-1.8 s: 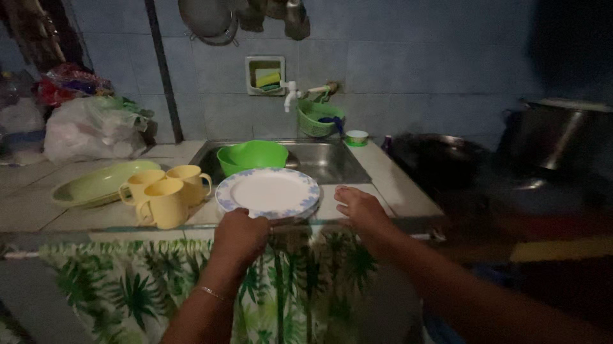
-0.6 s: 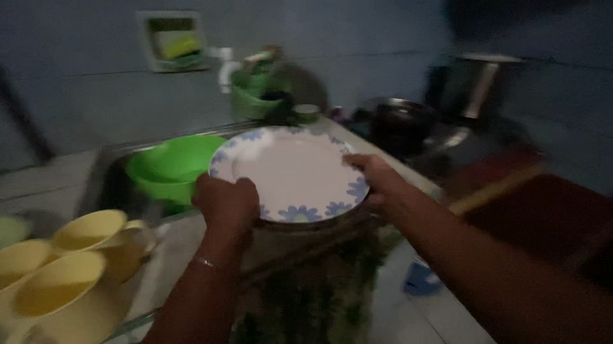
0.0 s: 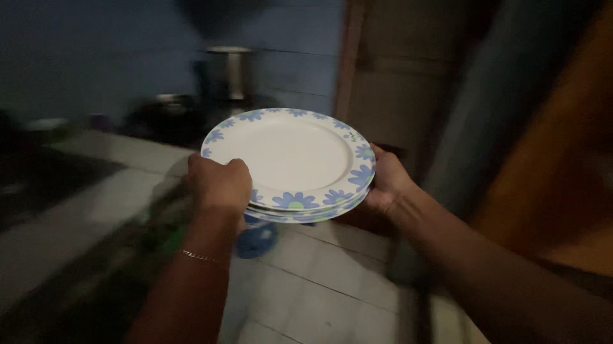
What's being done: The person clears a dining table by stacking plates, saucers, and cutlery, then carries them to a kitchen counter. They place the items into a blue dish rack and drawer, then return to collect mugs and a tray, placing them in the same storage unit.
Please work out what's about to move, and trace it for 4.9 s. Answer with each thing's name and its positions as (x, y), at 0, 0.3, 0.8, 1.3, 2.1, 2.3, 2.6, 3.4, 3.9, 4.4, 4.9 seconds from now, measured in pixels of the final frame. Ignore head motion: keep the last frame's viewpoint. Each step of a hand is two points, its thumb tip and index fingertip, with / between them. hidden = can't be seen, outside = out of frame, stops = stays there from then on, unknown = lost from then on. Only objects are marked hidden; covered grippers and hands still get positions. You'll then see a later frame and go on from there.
white plate with blue flowers: (288, 158) (440, 151) outside outside outside outside outside outside outside outside outside
white plate with blue flowers: (289, 169) (420, 165) outside outside outside outside outside outside outside outside outside
white plate with blue flowers: (290, 177) (419, 173) outside outside outside outside outside outside outside outside outside
left hand: (234, 172)/(202, 164) (366, 159)/(341, 148) (608, 151)/(562, 146) outside outside outside outside outside outside outside outside
right hand: (371, 148)/(346, 145) (508, 161)/(474, 157) outside outside outside outside outside outside outside outside outside

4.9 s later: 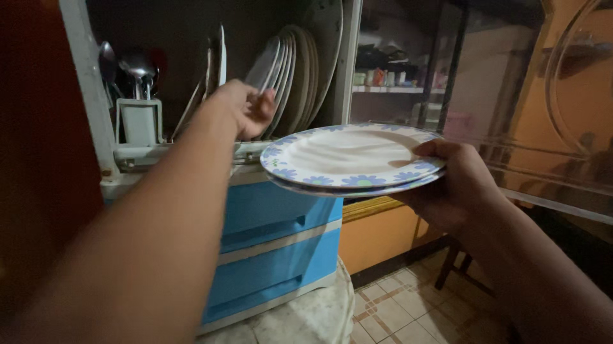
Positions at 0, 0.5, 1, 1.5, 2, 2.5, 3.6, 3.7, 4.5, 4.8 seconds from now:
white plate with blue flowers: (352, 155) (364, 139) (334, 115) (232, 56) (242, 64) (238, 81) hidden hidden hidden hidden
white plate with blue flowers: (352, 165) (369, 152) (348, 149) (340, 135) (338, 132) (341, 125) (265, 64) (259, 63) (247, 72) (245, 81)
left hand: (258, 87)/(273, 96) (365, 181)/(339, 153) (309, 136)/(322, 124) (236, 46)/(231, 49) (246, 58)/(235, 39) (250, 81)/(258, 59) (90, 59)/(104, 50) (85, 62)/(99, 50) (32, 103)/(53, 94) outside/(3, 105)
right hand: (422, 150)/(401, 156) (414, 131)/(389, 138) (414, 117)/(380, 131) (406, 117)/(386, 127) (408, 115)/(386, 122) (409, 109)/(388, 113) (305, 33)/(302, 29) (295, 30)/(293, 22) (233, 53)/(249, 9) (239, 64)/(247, 24)

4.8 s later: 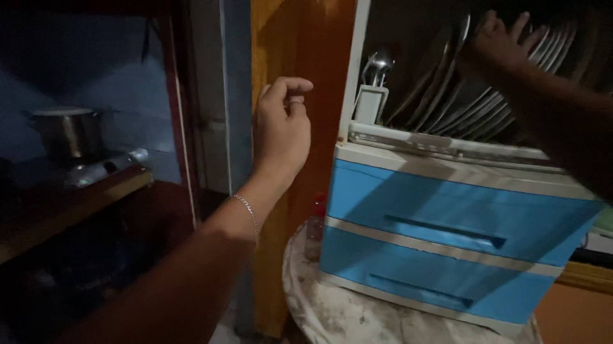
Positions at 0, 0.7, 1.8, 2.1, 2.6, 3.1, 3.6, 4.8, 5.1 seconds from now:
left hand: (295, 98)/(307, 85) (268, 138)/(278, 125) outside outside unknown
right hand: (465, 58)/(491, 12) (496, 33)/(492, 42) outside/(102, 335) outside outside outside outside unknown

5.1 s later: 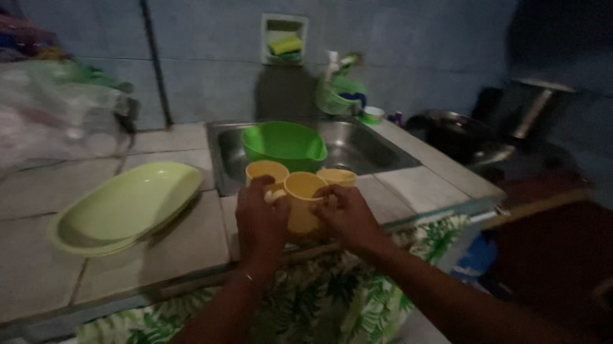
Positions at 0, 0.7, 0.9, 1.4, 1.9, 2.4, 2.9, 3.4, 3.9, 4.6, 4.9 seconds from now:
yellow plastic mug: (266, 179) (553, 193) outside outside hidden hidden hidden hidden hidden hidden hidden
yellow plastic mug: (304, 202) (598, 251) outside outside hidden hidden hidden hidden hidden hidden hidden
yellow plastic mug: (336, 183) outside outside hidden hidden hidden hidden hidden hidden hidden hidden
left hand: (281, 199)/(272, 181) (592, 233)/(585, 202) outside unknown
right hand: (313, 205)/(319, 198) outside outside unknown

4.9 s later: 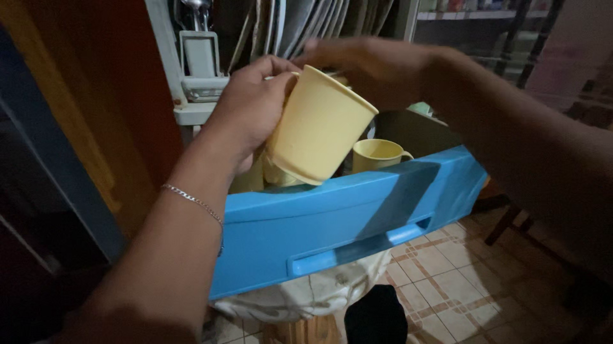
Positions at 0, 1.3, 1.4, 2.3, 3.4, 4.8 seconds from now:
yellow plastic mug: (330, 78) (356, 160) (356, 160) hidden hidden hidden
yellow plastic mug: (319, 125) (306, 171) (304, 167) hidden hidden hidden
blue plastic drawer: (350, 225) (350, 225) (350, 225) (302, 162) (299, 140) (299, 140)
clear cabinet door with blue handle: (527, 53) (527, 53) (527, 53) (527, 53) (540, 54) outside
left hand: (295, 73)/(305, 79) (253, 171)/(252, 181) (251, 171)/(252, 180) (258, 145)/(240, 141) (278, 169)/(266, 172) (196, 25)/outside
right hand: (320, 64)/(302, 71) (392, 96)/(393, 92) (431, 97)/(433, 101) (324, 142)/(339, 135) (469, 188)/(465, 164) (224, 14)/outside

